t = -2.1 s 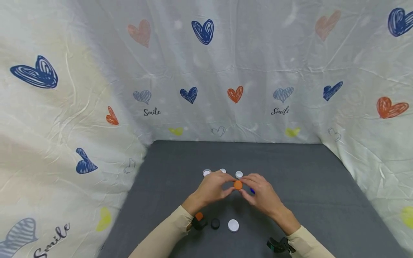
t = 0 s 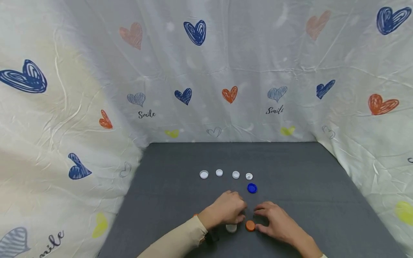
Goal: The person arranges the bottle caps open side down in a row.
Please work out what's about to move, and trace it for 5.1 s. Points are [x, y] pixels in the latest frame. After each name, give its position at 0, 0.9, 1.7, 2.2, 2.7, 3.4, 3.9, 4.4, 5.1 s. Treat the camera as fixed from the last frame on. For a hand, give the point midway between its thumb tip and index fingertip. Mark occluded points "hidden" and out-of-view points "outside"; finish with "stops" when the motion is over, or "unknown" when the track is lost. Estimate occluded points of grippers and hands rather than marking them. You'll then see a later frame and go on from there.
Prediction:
blue bottle cap: [252, 188] [252, 188] [252, 188] [252, 188] [251, 187] [247, 180] [241, 180] [235, 185] [234, 185]
left hand: [242, 215] [247, 187] [245, 191] [245, 189] [244, 189] [242, 181] [236, 181] [231, 186] [228, 185]
right hand: [253, 221] [258, 187] [255, 187] [253, 190] [252, 188] [247, 182] [242, 183] [236, 187] [236, 187]

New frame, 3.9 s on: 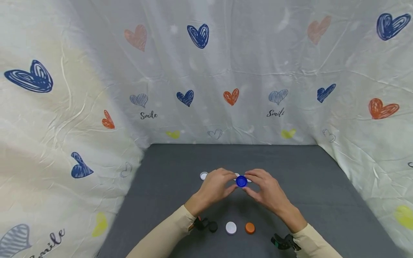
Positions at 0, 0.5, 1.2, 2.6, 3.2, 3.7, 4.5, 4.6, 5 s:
blue bottle cap: [241, 181] [236, 186] [235, 186] [232, 185] [233, 188] [235, 189] [258, 204] [261, 206] [265, 211]
left hand: [236, 182] [231, 188] [228, 186] [227, 188] [228, 191] [231, 190] [254, 204] [256, 207] [259, 213]
right hand: [242, 184] [237, 188] [236, 189] [237, 188] [234, 191] [236, 191] [258, 205] [261, 207] [265, 214]

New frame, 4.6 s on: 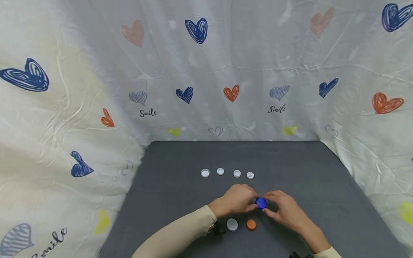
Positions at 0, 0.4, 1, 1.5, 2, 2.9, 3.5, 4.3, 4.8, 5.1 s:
blue bottle cap: [261, 204] [266, 208] [265, 212] [260, 213] stops
left hand: [257, 204] [260, 210] [257, 212] [244, 189] [216, 170] [198, 168] [200, 172] [200, 173] [202, 170] [203, 169]
right hand: [262, 205] [266, 211] [266, 213] [258, 196] [237, 179] [212, 168] [208, 174] [205, 175] [206, 171] [206, 170]

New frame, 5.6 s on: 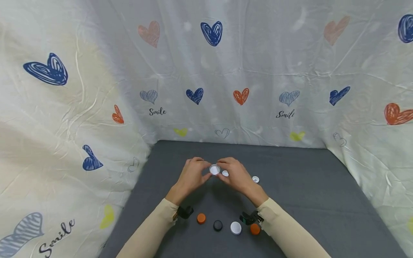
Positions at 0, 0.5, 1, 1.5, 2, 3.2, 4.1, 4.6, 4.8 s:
translucent white bottle cap: [215, 170] [216, 173] [216, 177] [218, 176] [217, 174] [217, 177] [203, 189] [199, 195] [198, 196]
left hand: [211, 171] [211, 174] [212, 179] [213, 178] [212, 176] [210, 178] [199, 191] [194, 198] [193, 199]
right hand: [215, 170] [216, 173] [217, 178] [218, 178] [221, 174] [217, 178] [203, 191] [199, 197] [199, 199]

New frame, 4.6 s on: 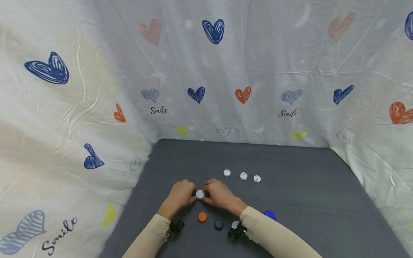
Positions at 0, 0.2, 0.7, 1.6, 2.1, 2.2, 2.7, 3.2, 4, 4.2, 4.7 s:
left hand: [195, 197] [194, 198] [192, 193] [216, 170] [223, 171] [223, 171] [222, 174] [223, 174] [223, 172] stops
right hand: [200, 196] [200, 198] [204, 194] [226, 170] [229, 170] [229, 170] [230, 175] [229, 175] [228, 173] stops

